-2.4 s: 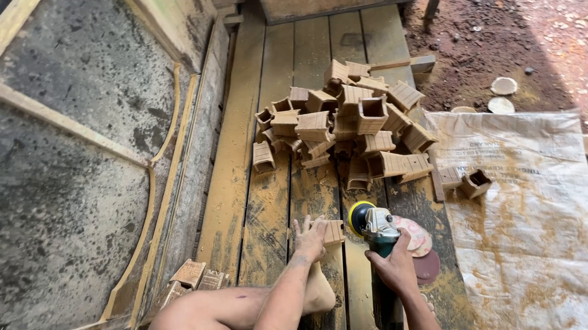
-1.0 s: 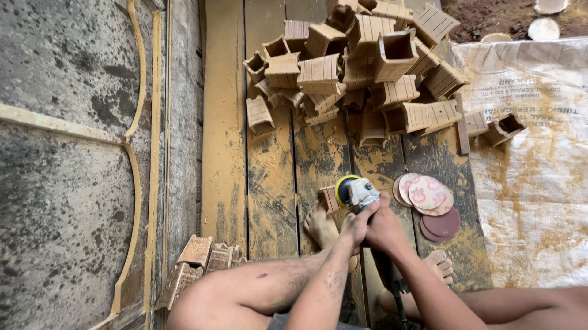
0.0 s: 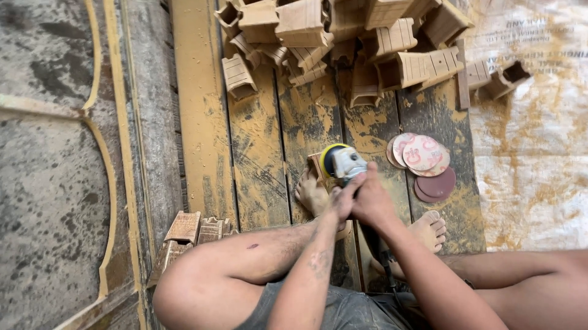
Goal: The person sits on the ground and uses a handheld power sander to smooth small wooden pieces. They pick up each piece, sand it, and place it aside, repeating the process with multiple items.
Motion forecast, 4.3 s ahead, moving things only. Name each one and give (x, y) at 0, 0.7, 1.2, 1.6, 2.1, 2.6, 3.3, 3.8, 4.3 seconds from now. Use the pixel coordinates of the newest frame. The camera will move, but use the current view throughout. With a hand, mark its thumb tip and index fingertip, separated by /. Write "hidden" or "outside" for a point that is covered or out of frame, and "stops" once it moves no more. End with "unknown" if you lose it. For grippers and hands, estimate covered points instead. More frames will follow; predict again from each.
power sander with yellow disc: (349, 171) (343, 171) (347, 162) (345, 154) (361, 169) (357, 169) (386, 159) (334, 166) (331, 160)
small carved wooden box: (317, 167) (317, 167) (317, 167) (317, 167) (317, 167) (317, 167) (332, 160) (317, 167) (317, 167)
left hand: (380, 166)/(363, 183) (361, 166)/(352, 178) (373, 157)/(361, 173) (364, 144)/(343, 163) (383, 168)/(363, 185) (353, 178)/(353, 188) (325, 159)/(324, 151) (356, 167)/(323, 170) (336, 144)/(320, 166)
right hand: (342, 187)/(367, 158) (348, 200)/(363, 163) (343, 189)/(362, 157) (339, 181)/(360, 150) (355, 189)/(375, 167) (351, 199)/(376, 168) (371, 183)/(404, 157) (329, 188)/(346, 156) (328, 183)/(348, 153)

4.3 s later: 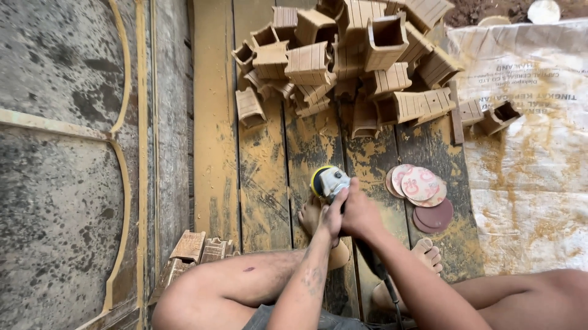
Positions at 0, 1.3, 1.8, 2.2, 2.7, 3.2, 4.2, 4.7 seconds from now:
power sander with yellow disc: (335, 187) (341, 199) (339, 184) (367, 179) (385, 185) (373, 183) (341, 193) (344, 204)
small carved wooden box: (321, 192) (321, 192) (321, 192) (321, 192) (341, 191) (337, 193) (334, 192) (332, 191)
left hand: (340, 172)/(325, 192) (365, 196)/(350, 210) (359, 177)/(350, 196) (356, 189)/(351, 201) (333, 191)/(331, 180) (332, 191)/(331, 181) (355, 187)/(334, 197) (364, 211)/(319, 204)
right hand: (331, 208)/(351, 181) (351, 214)/(373, 187) (330, 208)/(353, 177) (359, 203)/(385, 174) (373, 205)/(403, 181) (362, 205)/(390, 181) (337, 208)/(358, 186) (348, 222)/(366, 195)

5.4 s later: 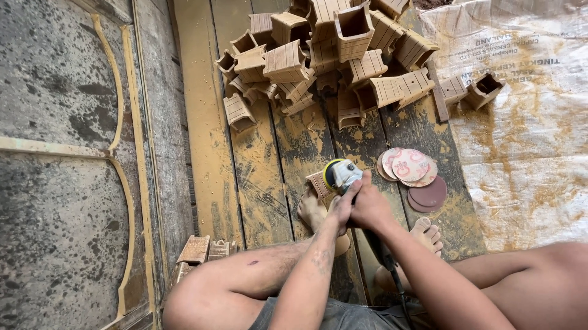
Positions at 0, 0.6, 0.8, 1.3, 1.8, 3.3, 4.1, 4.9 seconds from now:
power sander with yellow disc: (347, 179) (342, 172) (370, 171) (365, 174) (312, 180) (337, 174) (348, 181) (315, 169)
left hand: (366, 176)/(357, 192) (350, 179)/(341, 188) (331, 184)/(315, 175) (323, 179)/(323, 171) (323, 174)/(333, 187) (361, 170)/(352, 189) (366, 182)/(354, 196) (336, 174)/(336, 188)
right hand: (343, 199)/(363, 176) (341, 195)/(360, 167) (364, 193)/(389, 165) (357, 198)/(383, 171) (308, 200)/(322, 171) (337, 186)/(355, 171) (343, 201)/(364, 179) (311, 188)/(330, 164)

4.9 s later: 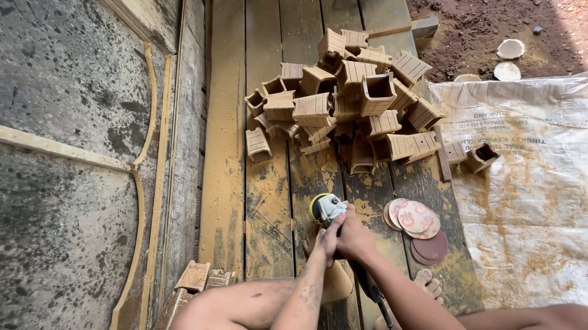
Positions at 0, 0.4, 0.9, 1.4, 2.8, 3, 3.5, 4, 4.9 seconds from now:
power sander with yellow disc: (332, 212) (378, 211) (389, 212) (382, 210) (347, 236) (364, 230) (360, 218) (403, 211) (381, 215)
small carved wooden box: (332, 218) (335, 216) (339, 221) (339, 227) (336, 226) (336, 226) (336, 226) (342, 214) (163, 326)
left hand: (353, 219)/(347, 232) (353, 233)/(338, 225) (334, 219)/(341, 208) (333, 221)/(335, 216) (361, 245)/(325, 228) (378, 236)/(374, 237) (364, 227)/(359, 231) (344, 227)/(325, 209) (217, 323)/(181, 306)
right hand: (329, 229)/(347, 208) (375, 233)/(393, 210) (378, 231)/(405, 214) (373, 231)/(398, 215) (340, 256)/(363, 228) (358, 251)/(383, 227) (357, 240)/(377, 217) (391, 230)/(422, 212) (369, 233)/(401, 215)

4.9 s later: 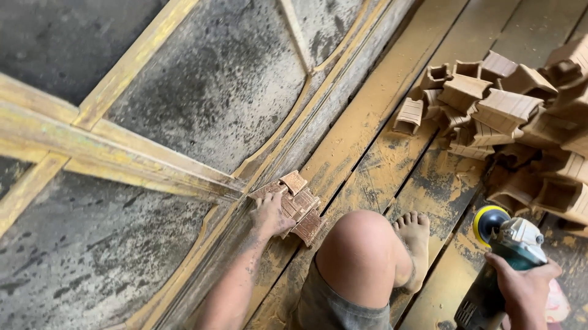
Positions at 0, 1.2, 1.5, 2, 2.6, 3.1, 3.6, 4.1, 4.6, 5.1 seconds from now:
power sander with yellow disc: (517, 246) (503, 258) (527, 256) (502, 257) (455, 233) (466, 231) (455, 237) (443, 240) (457, 236) (459, 231)
small carved wooden box: (505, 111) (512, 122) (519, 167) (440, 230) (437, 219) stops
left hand: (296, 223)/(280, 193) (494, 133)/(505, 129) (485, 174)/(482, 174) (424, 225)/(419, 232) (443, 233)/(426, 221) (498, 220)/(444, 222) (481, 233)/(430, 238) (475, 257)/(435, 249) (496, 242)/(450, 245) (472, 240)/(436, 243)
right hand: (489, 252)/(543, 262) (479, 266)/(519, 269) (502, 265)/(542, 269) (478, 268)/(521, 273) (439, 247)/(467, 241) (447, 242)/(476, 246) (442, 250)/(471, 251) (434, 252)/(460, 253) (441, 249)/(470, 251) (446, 241)/(477, 242)

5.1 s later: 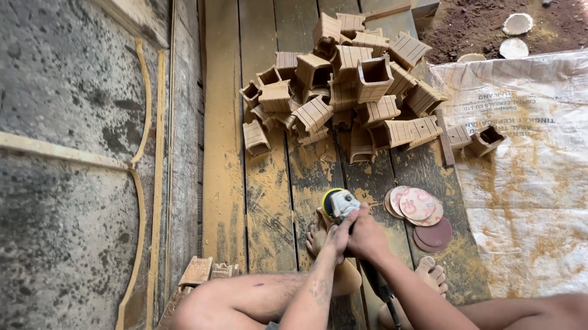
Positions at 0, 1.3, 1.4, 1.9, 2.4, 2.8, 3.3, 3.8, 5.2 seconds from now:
power sander with yellow disc: (345, 207) (347, 209) (366, 204) (386, 208) (339, 213) (347, 209) (355, 211) (359, 219) (333, 211)
small carved wooden box: (323, 216) (323, 216) (323, 216) (337, 220) (331, 220) (325, 220) (325, 220) (325, 220) hidden
left hand: (355, 210)/(340, 223) (359, 216)/(342, 225) (356, 212)/(345, 215) (333, 217)/(332, 206) (323, 222)/(327, 235) (361, 208)/(347, 212) (369, 213)/(367, 224) (385, 219)/(368, 232) (354, 202)/(341, 222)
right hand: (339, 227)/(360, 207) (348, 232)/(367, 208) (362, 227)/(384, 200) (375, 231)/(404, 209) (344, 238)/(354, 208) (343, 228)/(367, 204) (350, 229)/(373, 209) (360, 232)/(378, 218) (330, 225)/(347, 207)

